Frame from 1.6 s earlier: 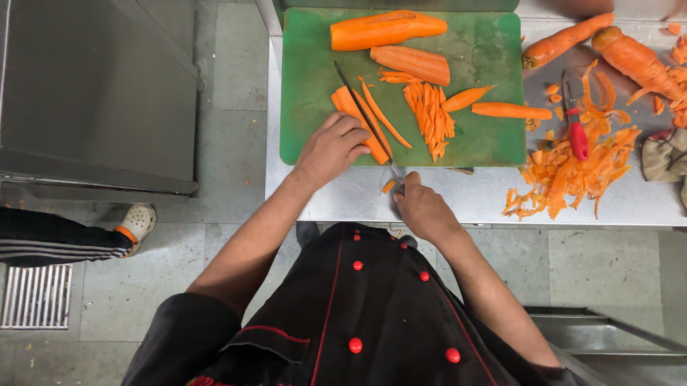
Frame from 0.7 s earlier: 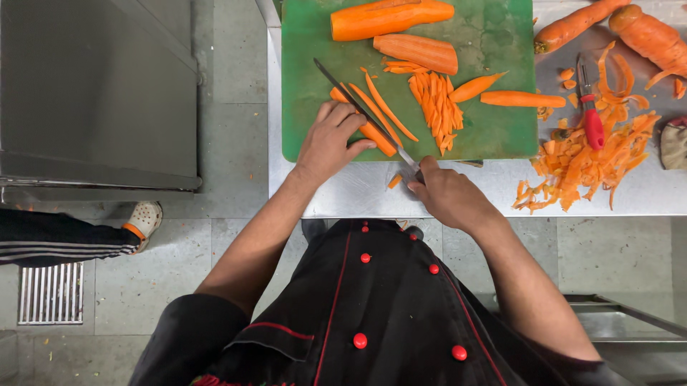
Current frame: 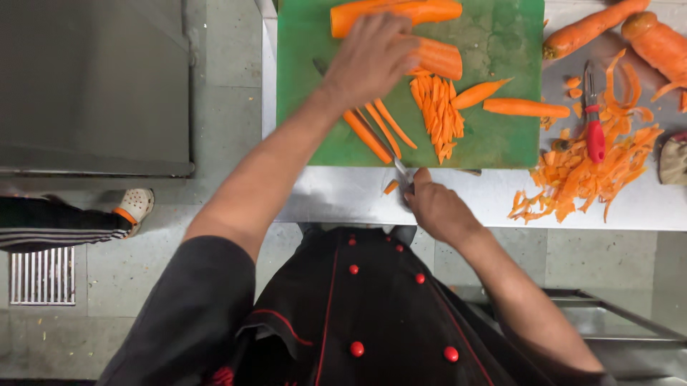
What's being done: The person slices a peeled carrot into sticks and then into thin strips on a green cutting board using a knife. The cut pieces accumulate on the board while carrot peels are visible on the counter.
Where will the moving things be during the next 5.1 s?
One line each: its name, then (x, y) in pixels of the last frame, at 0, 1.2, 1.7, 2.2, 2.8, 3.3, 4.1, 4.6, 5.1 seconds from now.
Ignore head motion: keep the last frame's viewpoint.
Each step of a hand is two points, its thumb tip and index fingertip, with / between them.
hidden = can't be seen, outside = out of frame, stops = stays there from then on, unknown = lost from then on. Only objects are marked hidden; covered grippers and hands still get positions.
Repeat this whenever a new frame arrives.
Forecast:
long kitchen knife: (381, 139) (387, 144) (434, 160) (411, 163) (432, 170) (416, 158) (425, 165) (422, 163) (409, 165)
carrot slab cut into strips: (363, 131) (366, 130) (378, 132) (373, 129) (376, 126) (377, 125) (378, 121) (381, 123) (381, 127)
left hand: (419, 58)/(416, 41) (338, 136)/(354, 118) (353, 134)/(383, 120) (362, 146)/(381, 132) (375, 135)/(380, 129) (378, 131)/(387, 125) (383, 130)/(380, 126) (372, 128)/(380, 122) (370, 125)/(370, 118)
right hand: (407, 194)/(422, 186) (407, 197)/(423, 188) (435, 224)/(455, 224) (422, 222)/(439, 217) (439, 228)/(462, 225) (424, 210)/(442, 208) (452, 233)/(475, 227) (430, 215)/(444, 215) (423, 231)/(444, 218)

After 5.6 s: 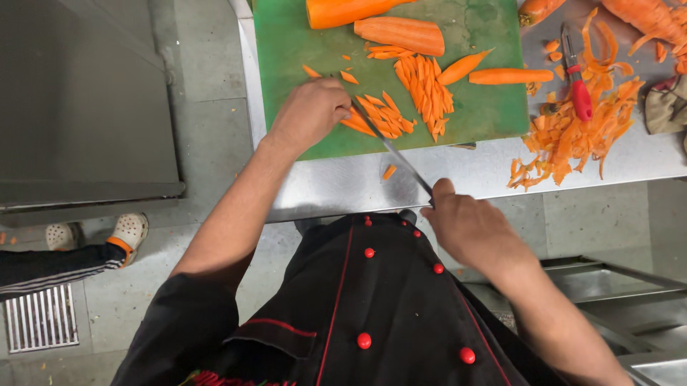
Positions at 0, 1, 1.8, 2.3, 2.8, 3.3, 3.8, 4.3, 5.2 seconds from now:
long kitchen knife: (397, 155) (383, 144) (368, 138) (379, 135) (371, 132) (375, 140) (372, 137) (377, 138) (397, 144)
left hand: (348, 116)/(343, 109) (349, 117)/(347, 112) (330, 103)/(328, 96) (329, 103)/(327, 96) (328, 105)/(328, 98) (330, 106)/(327, 99) (333, 106)/(331, 99) (340, 112)/(338, 105) (337, 122)/(349, 105)
right hand: (428, 211)/(449, 204) (400, 192)/(414, 187) (388, 192)/(406, 187) (403, 187)/(423, 179) (388, 183)/(404, 178) (402, 196)/(426, 188) (389, 189)/(406, 186) (401, 193)/(420, 186) (423, 199)/(446, 191)

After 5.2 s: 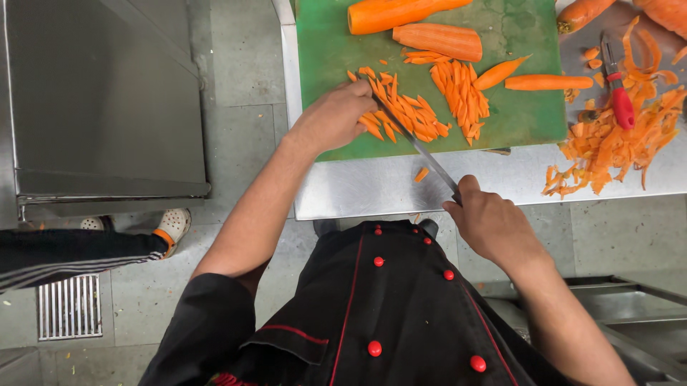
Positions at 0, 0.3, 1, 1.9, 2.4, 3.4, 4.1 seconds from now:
long kitchen knife: (421, 149) (417, 148) (410, 155) (415, 144) (420, 159) (422, 135) (434, 142)
left hand: (361, 127)/(373, 110) (361, 127)/(373, 113) (363, 126)/(368, 115) (369, 120)/(366, 115) (368, 108)/(366, 107) (351, 109)/(354, 95) (362, 50)/(363, 46)
right hand: (446, 205)/(470, 198) (443, 203)/(462, 194) (435, 218)/(460, 212) (444, 197)/(466, 188) (447, 220)/(466, 213) (448, 195)/(459, 173) (455, 210)/(462, 197)

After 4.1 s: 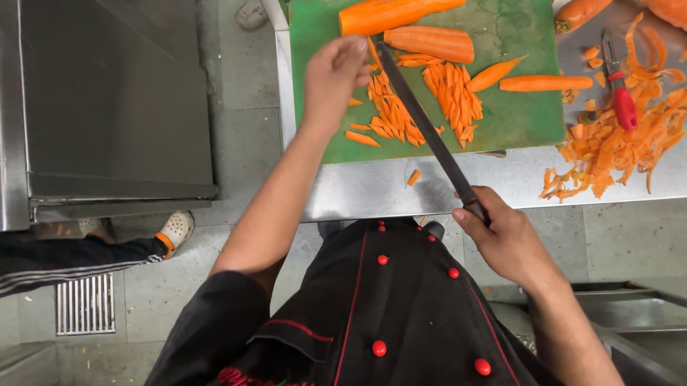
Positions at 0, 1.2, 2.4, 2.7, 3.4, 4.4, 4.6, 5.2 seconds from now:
long kitchen knife: (436, 144) (398, 164) (380, 157) (407, 140) (465, 148) (584, 95) (621, 80) (625, 149)
carrot slab cut into strips: (395, 109) (395, 109) (395, 109) (372, 120) (468, 103) (435, 104) stops
short tapered carrot slice: (494, 74) (494, 74) (494, 74) (494, 74) (494, 74) (480, 30) (482, 71) hidden
left hand: (364, 51)/(366, 47) (353, 142)/(353, 135) (347, 137)/(346, 133) (344, 133)/(343, 126) (292, 238)/(292, 230) (479, 56)/(481, 37) (472, 87)/(474, 73) (517, 92)/(535, 77)
right hand: (455, 212)/(463, 199) (441, 220)/(455, 197) (411, 208)/(429, 201) (433, 204)/(452, 198) (477, 199)/(493, 188) (573, 179)/(576, 174) (586, 149)/(582, 150) (580, 217)/(576, 214)

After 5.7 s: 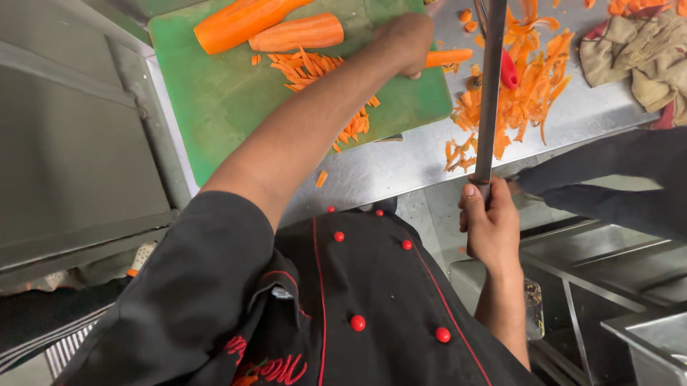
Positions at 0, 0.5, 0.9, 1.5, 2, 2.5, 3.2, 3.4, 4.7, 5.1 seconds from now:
long kitchen knife: (488, 107) (351, 174) (316, 150) (302, 154) (295, 146) (286, 144) (289, 142) (285, 141) (300, 149) (299, 158)
short tapered carrot slice: hidden (183, 59) (254, 109) (258, 104) (261, 103) (262, 102) (260, 102) (262, 104) hidden hidden
long narrow carrot slice: (435, 59) (208, 112) (241, 140) (241, 137) (253, 138) (255, 136) (254, 134) (257, 135) stops
left hand: (413, 75)/(420, 39) (229, 106)/(208, 90) (258, 137)/(219, 121) (267, 160)/(259, 143) (271, 154)/(268, 140) stops
right hand: (469, 186)/(471, 183) (401, 226)/(405, 218) (352, 202)/(366, 195) (332, 206)/(345, 192) (318, 193)/(334, 179) (315, 196)/(332, 177) (318, 195)/(337, 185) (319, 196)/(339, 186) (323, 189)/(338, 181) (322, 193)/(337, 189)

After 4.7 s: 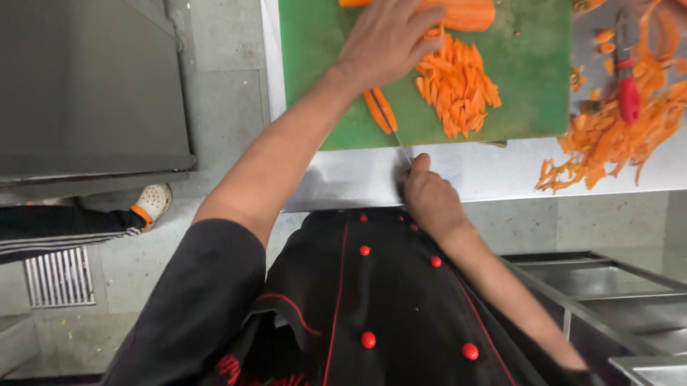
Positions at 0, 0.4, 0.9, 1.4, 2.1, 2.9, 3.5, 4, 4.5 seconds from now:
long kitchen knife: (391, 129) (387, 137) (393, 125) (431, 145) (427, 145) (425, 154) (413, 134) (410, 132) (403, 133)
right hand: (404, 176)/(421, 172) (403, 180)/(418, 180) (407, 180)/(427, 171) (447, 211)/(467, 204) (444, 212)/(462, 204) (451, 222)/(467, 217) (437, 194)/(460, 193) (434, 188)/(453, 183) (424, 187)/(442, 183)

